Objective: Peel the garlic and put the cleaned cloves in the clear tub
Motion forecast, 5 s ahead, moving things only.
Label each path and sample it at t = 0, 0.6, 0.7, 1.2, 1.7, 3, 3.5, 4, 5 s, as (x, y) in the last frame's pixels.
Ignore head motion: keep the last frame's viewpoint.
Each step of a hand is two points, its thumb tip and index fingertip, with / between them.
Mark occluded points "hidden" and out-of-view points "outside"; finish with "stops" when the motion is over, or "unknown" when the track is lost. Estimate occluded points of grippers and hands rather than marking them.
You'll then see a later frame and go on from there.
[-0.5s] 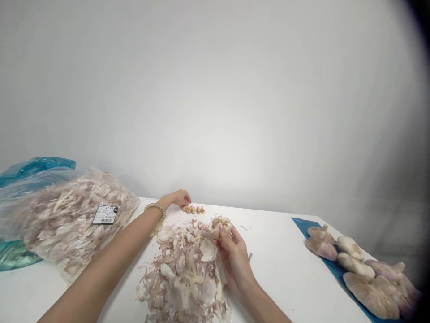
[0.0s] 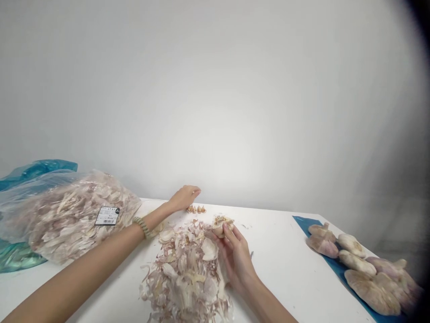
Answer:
partial garlic bulb: (223, 225) (219, 230) (218, 230) (216, 235) (216, 237) (215, 233) (215, 232) (215, 232) (219, 230)
left hand: (204, 190)/(205, 195) (214, 234)/(213, 235) (214, 237)/(210, 240) (212, 239)/(210, 249) (209, 239)/(210, 252) (197, 218)/(204, 233) (196, 217)/(202, 232) (197, 218)/(202, 230) (203, 223)/(211, 241)
right hand: (223, 223)/(224, 229) (218, 227)/(219, 229) (216, 228)/(220, 230) (215, 232)/(223, 243) (213, 234)/(223, 245) (217, 228)/(221, 240) (218, 229)/(222, 240) (217, 227)/(221, 238) (221, 226)/(223, 237)

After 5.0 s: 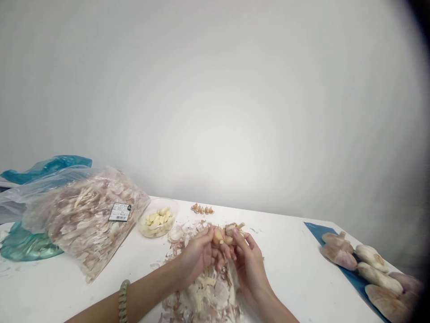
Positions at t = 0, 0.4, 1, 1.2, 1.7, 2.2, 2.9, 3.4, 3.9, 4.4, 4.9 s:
partial garlic bulb: (232, 232) (234, 232) (240, 229) (242, 229) (253, 224) (246, 226) (245, 225) (245, 224) (243, 225) (233, 228) (231, 233)
garlic clove: (218, 235) (218, 237) (217, 238) (218, 237) (216, 235) (212, 219) (201, 192) (194, 199) (189, 205) stops
left hand: (215, 224)/(224, 243) (217, 226)/(224, 236) (218, 227)/(225, 230) (218, 228)/(223, 233) (216, 225)/(213, 236) (214, 213)/(214, 215) (206, 190)/(205, 191) unknown
right hand: (234, 229)/(235, 240) (237, 228)/(238, 238) (242, 224)/(243, 232) (244, 223)/(245, 229) (253, 222)/(255, 226) (247, 222)/(251, 228) (246, 221)/(250, 228) (249, 222)/(249, 228) (247, 221)/(245, 228) (236, 226)/(233, 230) (229, 232)/(228, 227)

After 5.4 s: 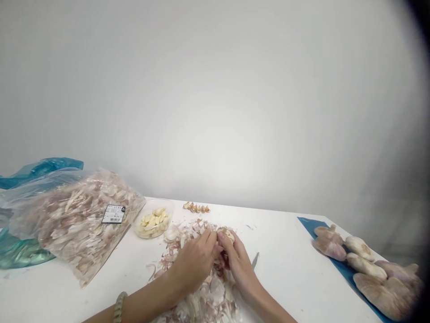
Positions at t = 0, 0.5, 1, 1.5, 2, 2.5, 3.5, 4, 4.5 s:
partial garlic bulb: (226, 236) (226, 236) (226, 234) (229, 233) (239, 227) (248, 224) (241, 221) (231, 221) (230, 222)
garlic clove: hidden hidden (214, 234) (212, 232) (216, 223) (214, 204) hidden hidden hidden
left hand: (218, 243)/(217, 249) (218, 240)/(218, 251) (214, 229)/(214, 246) (213, 225)/(214, 237) (219, 221)/(223, 222) (223, 200)/(222, 201) (228, 211)/(232, 204) (228, 228)/(230, 211) (226, 231)/(223, 204)
right hand: (220, 231)/(219, 241) (224, 228)/(221, 249) (228, 225)/(224, 247) (232, 222)/(225, 243) (242, 218)/(234, 234) (249, 216)/(242, 231) (241, 216)/(237, 223) (241, 217)/(228, 221) (232, 223)/(231, 212)

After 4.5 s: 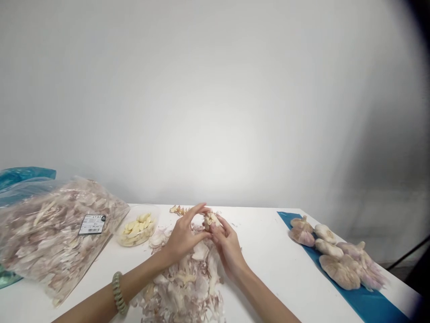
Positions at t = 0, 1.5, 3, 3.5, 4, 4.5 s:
partial garlic bulb: (211, 221) (260, 230) stops
garlic clove: hidden (200, 211) (195, 230) (192, 235) (188, 230) (183, 224)
left hand: (208, 230)/(205, 205) (182, 223)/(186, 221) (191, 238)/(195, 225) (190, 238)/(196, 227) (190, 234)/(191, 223) (184, 227)/(183, 219)
right hand: (213, 222)/(213, 212) (208, 218)/(207, 211) (194, 235)/(191, 228) (191, 238)/(189, 229) (233, 242)/(225, 243) (243, 255)/(232, 258)

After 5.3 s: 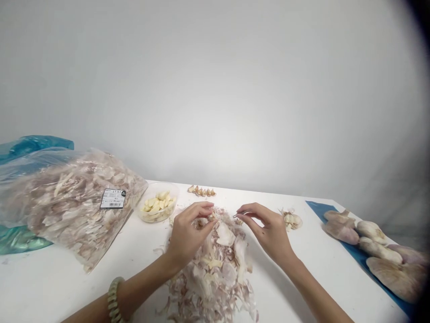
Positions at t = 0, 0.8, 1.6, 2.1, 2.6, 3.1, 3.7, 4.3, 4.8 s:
slim metal tweezers: (242, 215) (226, 222) (229, 213) (225, 211) (224, 215) stops
left hand: (214, 219)/(214, 218) (222, 228)/(219, 221) (216, 217)/(221, 216) (224, 224)/(222, 221) (223, 219)/(220, 219) (219, 217)/(218, 216) stops
right hand: (240, 215)/(238, 216) (239, 228)/(238, 221) (241, 214)/(242, 211) (238, 217)/(240, 213) (235, 223)/(235, 217) (234, 226)/(232, 222) (235, 223)/(233, 218) stops

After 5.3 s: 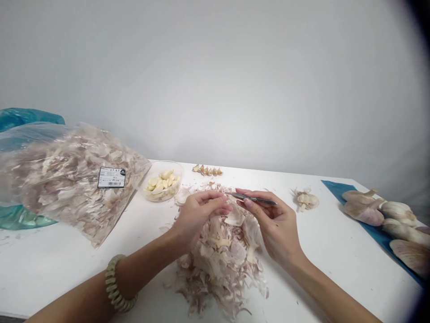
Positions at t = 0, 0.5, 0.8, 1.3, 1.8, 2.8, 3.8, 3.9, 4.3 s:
slim metal tweezers: (253, 199) (257, 192) (260, 192) (261, 192) (264, 199) (265, 206) (266, 219) stops
left hand: (229, 196)/(227, 199) (229, 200)/(231, 197) (232, 203)/(233, 203) (231, 198)/(229, 181) (234, 200)/(231, 194) (228, 196)/(235, 192) (232, 198)/(239, 198) stops
right hand: (247, 202)/(246, 195) (255, 193)/(255, 192) (258, 192)/(255, 191) (260, 191)/(256, 190) (253, 203)/(253, 195) (253, 210)/(251, 201) (257, 212)/(253, 218) stops

